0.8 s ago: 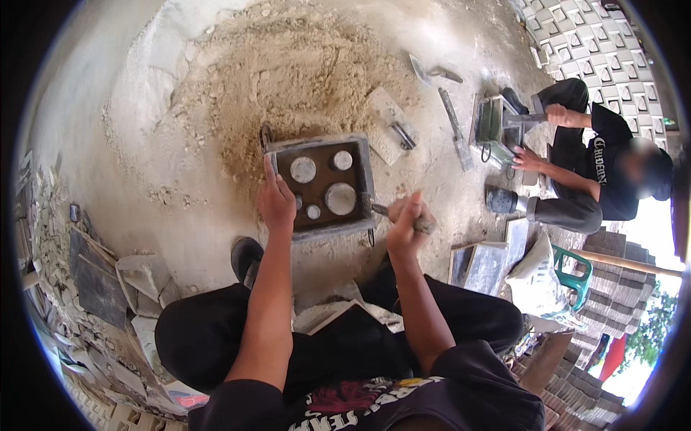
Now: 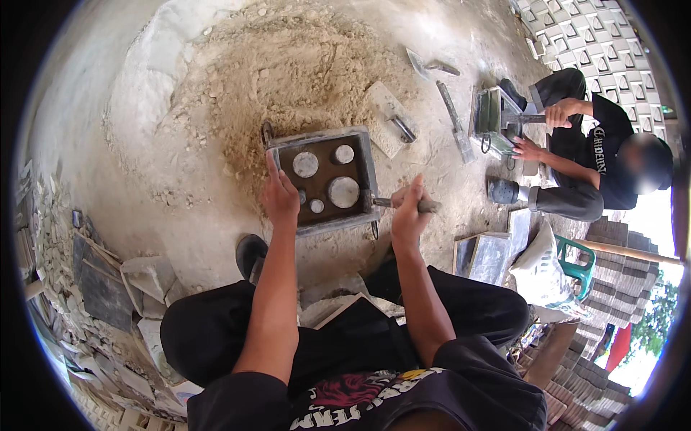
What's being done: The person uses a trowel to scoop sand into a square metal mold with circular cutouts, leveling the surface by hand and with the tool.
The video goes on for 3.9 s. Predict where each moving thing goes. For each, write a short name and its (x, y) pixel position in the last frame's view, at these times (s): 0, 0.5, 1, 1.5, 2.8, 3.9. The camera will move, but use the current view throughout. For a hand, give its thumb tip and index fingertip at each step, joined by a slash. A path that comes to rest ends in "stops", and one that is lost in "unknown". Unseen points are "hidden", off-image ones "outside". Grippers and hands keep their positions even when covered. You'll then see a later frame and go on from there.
metal tamping bar with handle: (406, 204) (392, 210) (406, 212) (400, 188) (395, 135) (377, 167)
left hand: (282, 173)/(268, 152) (283, 172)/(270, 151) (283, 173)/(270, 151) (281, 173)/(268, 153) (281, 174)/(268, 153) (265, 179)/(276, 191)
right hand: (419, 181)/(401, 205) (403, 189)/(389, 211) (408, 187)/(393, 211) (409, 169)/(391, 189) (393, 108)/(378, 127) (385, 141)/(385, 170)

